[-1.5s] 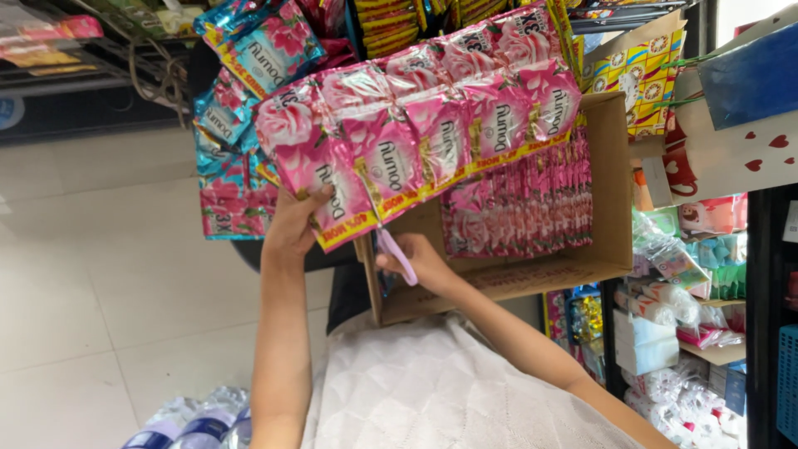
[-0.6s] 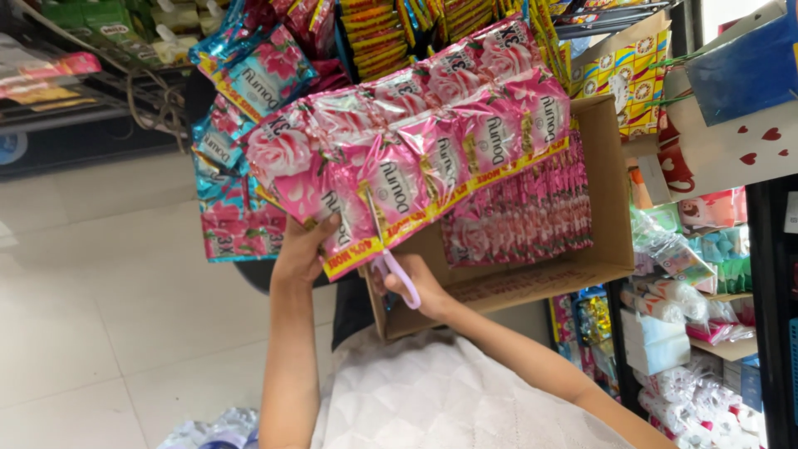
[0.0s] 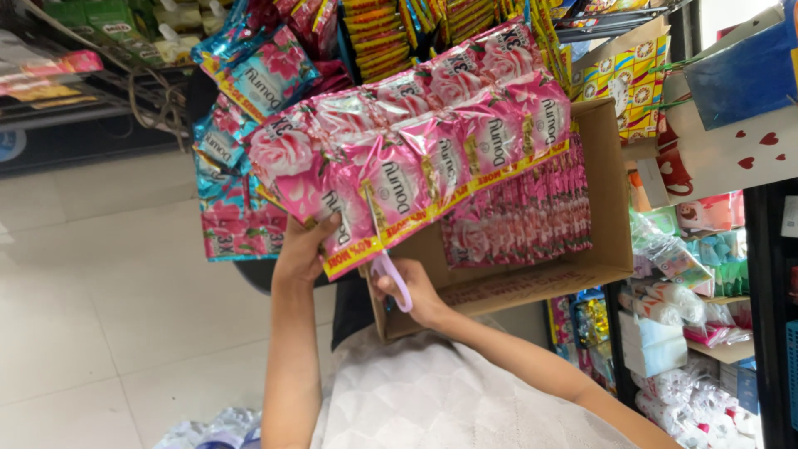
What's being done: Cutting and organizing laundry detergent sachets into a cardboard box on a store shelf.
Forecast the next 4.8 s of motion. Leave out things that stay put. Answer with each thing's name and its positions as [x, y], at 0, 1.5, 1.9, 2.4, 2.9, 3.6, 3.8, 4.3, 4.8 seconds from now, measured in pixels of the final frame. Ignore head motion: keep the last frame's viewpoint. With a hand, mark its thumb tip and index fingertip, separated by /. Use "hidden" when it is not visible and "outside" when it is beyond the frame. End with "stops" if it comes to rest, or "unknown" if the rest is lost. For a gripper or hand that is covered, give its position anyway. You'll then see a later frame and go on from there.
lilac-handled scissors: [384, 257] [392, 255] [390, 255] [389, 242] [388, 242] [387, 241] [386, 240] stops
left hand: [340, 219]/[328, 192] [350, 230]/[335, 194] [349, 232]/[332, 197] [351, 235]/[336, 202] [351, 234]/[337, 202] [349, 233]/[334, 201] [348, 233]/[333, 201] [353, 235]/[338, 205] [352, 236]/[338, 205]
right hand: [382, 281]/[375, 283] [397, 276]/[374, 270] [393, 275]/[379, 275] [402, 262]/[375, 269] [401, 265]/[379, 269] [391, 264]/[388, 272] [388, 264]/[388, 270] [405, 255]/[383, 264] [396, 257]/[390, 265]

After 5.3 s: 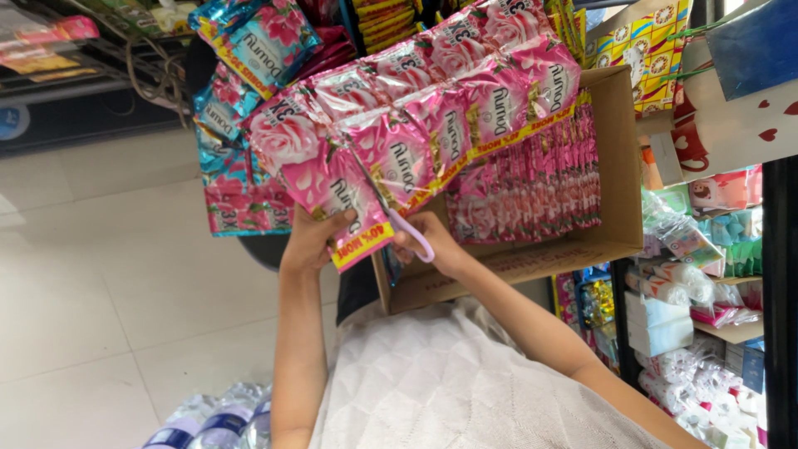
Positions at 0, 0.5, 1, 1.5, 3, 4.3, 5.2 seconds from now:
left hand: [353, 214]/[339, 182] [352, 213]/[337, 182] [333, 182]/[305, 155] [345, 188]/[311, 158] [347, 195]/[329, 171] [347, 202]/[312, 173] [346, 202]/[311, 172]
right hand: [397, 237]/[397, 245] [393, 238]/[397, 247] [390, 249]/[399, 255] [418, 221]/[395, 245] [397, 233]/[389, 241] [394, 228]/[386, 235] [389, 226]/[380, 235]

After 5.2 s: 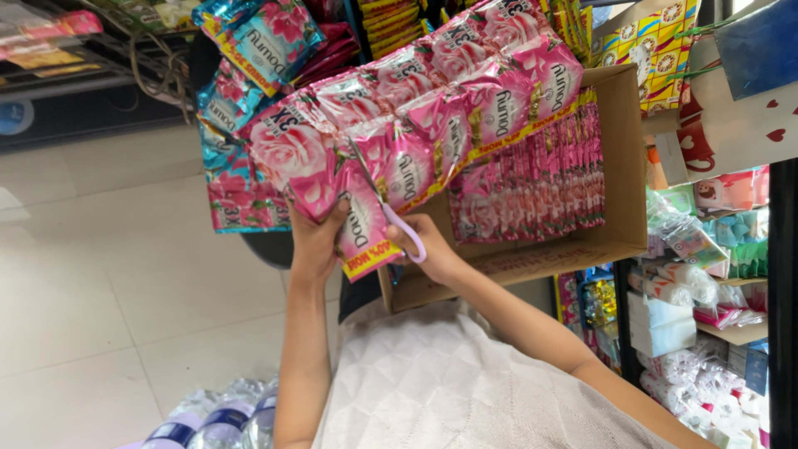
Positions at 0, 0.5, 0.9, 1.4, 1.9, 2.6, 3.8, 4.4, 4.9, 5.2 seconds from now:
lilac-handled scissors: [385, 207] [385, 192] [382, 192] [376, 193] [377, 194] [378, 185] [377, 183] [377, 187] [371, 187] [370, 185]
strip of pink Downy sachets: [430, 110] [430, 109] [428, 109] [430, 106] [431, 106] [432, 104] [433, 98] stops
left hand: [347, 203]/[313, 172] [356, 206]/[325, 177] [354, 208]/[327, 180] [351, 209]/[329, 183] [350, 209]/[333, 186] [351, 209]/[330, 184] [347, 212]/[323, 183] [333, 186]/[316, 170] [332, 196]/[313, 177] [332, 195]/[314, 177]
right hand: [390, 227]/[381, 236] [396, 211]/[380, 217] [392, 214]/[371, 215] [383, 214]/[378, 227] [382, 216]/[385, 229] [395, 196]/[370, 204] [383, 210]/[386, 213] [401, 202]/[386, 212] [387, 208]/[381, 202] [389, 206]/[381, 219]

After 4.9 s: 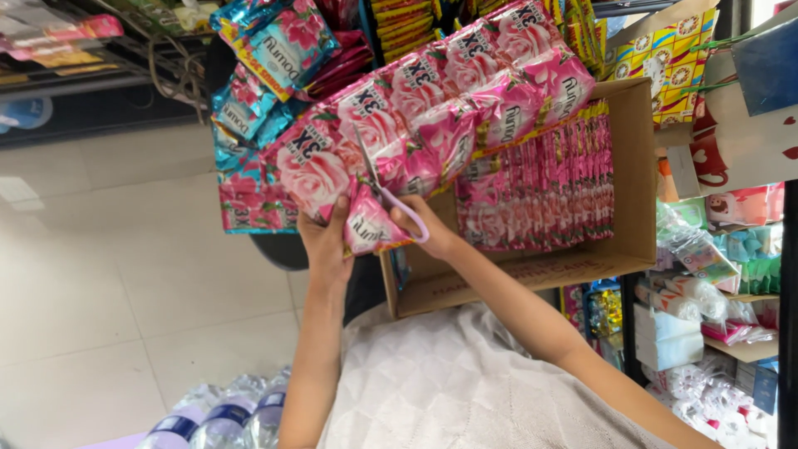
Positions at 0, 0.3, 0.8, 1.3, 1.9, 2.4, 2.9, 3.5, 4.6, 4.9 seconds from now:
lilac-handled scissors: [382, 191] [381, 189] [382, 190] [381, 189] [382, 181] [381, 182] [378, 181] [380, 173] stops
left hand: [344, 199]/[326, 179] [344, 197]/[327, 179] [343, 197]/[330, 180] [343, 199]/[330, 183] [350, 203]/[337, 184] [350, 204]/[335, 184] [348, 203]/[333, 184] [357, 209]/[284, 181] [357, 206]/[286, 167] [357, 209]/[286, 169]
right hand: [397, 212]/[391, 205] [399, 210]/[391, 222] [392, 210]/[389, 209] [389, 215]/[387, 218] [394, 200]/[388, 199] [387, 207]/[385, 208] [384, 208]/[383, 207] [390, 193]/[393, 206] [380, 200]/[381, 203] [380, 197]/[382, 203]

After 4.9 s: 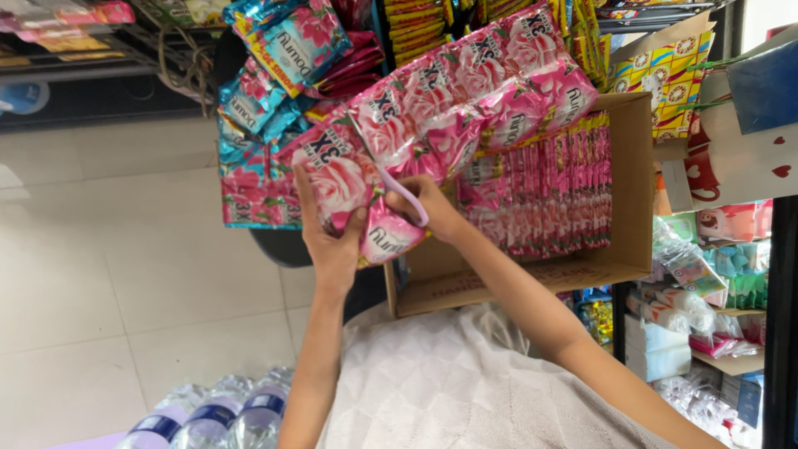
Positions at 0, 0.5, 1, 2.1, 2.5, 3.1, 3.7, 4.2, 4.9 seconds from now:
lilac-handled scissors: [383, 173] [389, 170] [387, 169] [389, 163] [388, 162] [390, 158] [390, 156] [388, 162] [540, 191]
strip of pink Downy sachets: [461, 101] [465, 104] [465, 104] [470, 99] [469, 100] [475, 100] [479, 99] [473, 102] [464, 117]
single pink Downy sachet: [349, 193] [352, 191] [352, 191] [358, 194] [357, 195] [365, 199] [367, 198] [363, 199] [503, 284]
left hand: [364, 209]/[297, 166] [373, 211]/[305, 167] [372, 212]/[305, 167] [381, 217]/[310, 172] [378, 217]/[309, 171] [384, 222]/[319, 174] [388, 223]/[324, 176] [383, 223]/[320, 178] [505, 286]/[534, 229]
right hand: [386, 198]/[387, 205] [389, 195]/[394, 200] [388, 196]/[389, 197] [389, 189]/[391, 191] [388, 189]/[387, 190] [392, 185]/[392, 188] [390, 184]/[393, 188] [391, 189]/[395, 192] [530, 255]/[512, 223]

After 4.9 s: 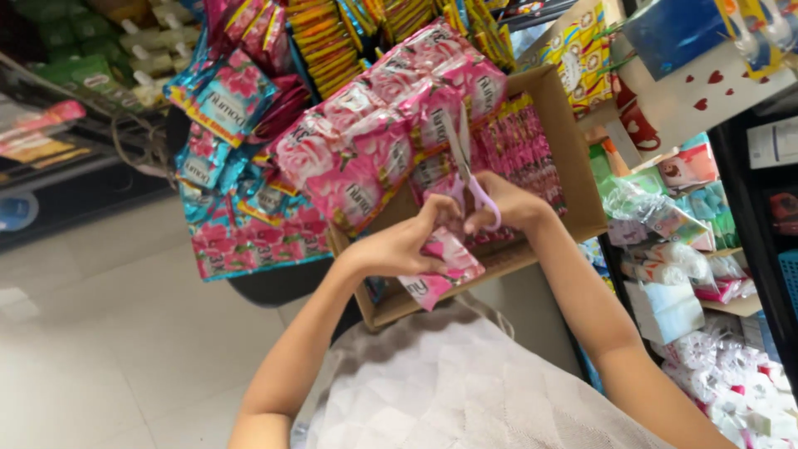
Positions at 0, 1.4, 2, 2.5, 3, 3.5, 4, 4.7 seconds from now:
lilac-handled scissors: [465, 172] [457, 203] [457, 187] [466, 175] [452, 195] [453, 198] [422, 201] [419, 237]
strip of pink Downy sachets: [389, 125] [389, 125] [389, 125] [389, 125] [389, 125] [389, 125] [406, 107] [362, 143]
single pink Downy sachet: [443, 264] [449, 211] [445, 194] [451, 191] [445, 191] [430, 201] stops
left hand: [446, 267]/[457, 206] [440, 209]/[440, 173] [445, 208]/[413, 188] [457, 200]/[431, 178] [447, 202]/[423, 162] [336, 205]/[307, 188] [362, 178]/[322, 148] [306, 178]/[278, 129]
right hand: [471, 233]/[452, 208] [467, 225]/[473, 222] [459, 202]/[468, 194] [468, 185]/[476, 183] [441, 216]/[458, 218] [448, 214]/[443, 219] [426, 222]/[414, 224] [447, 254]/[426, 262]

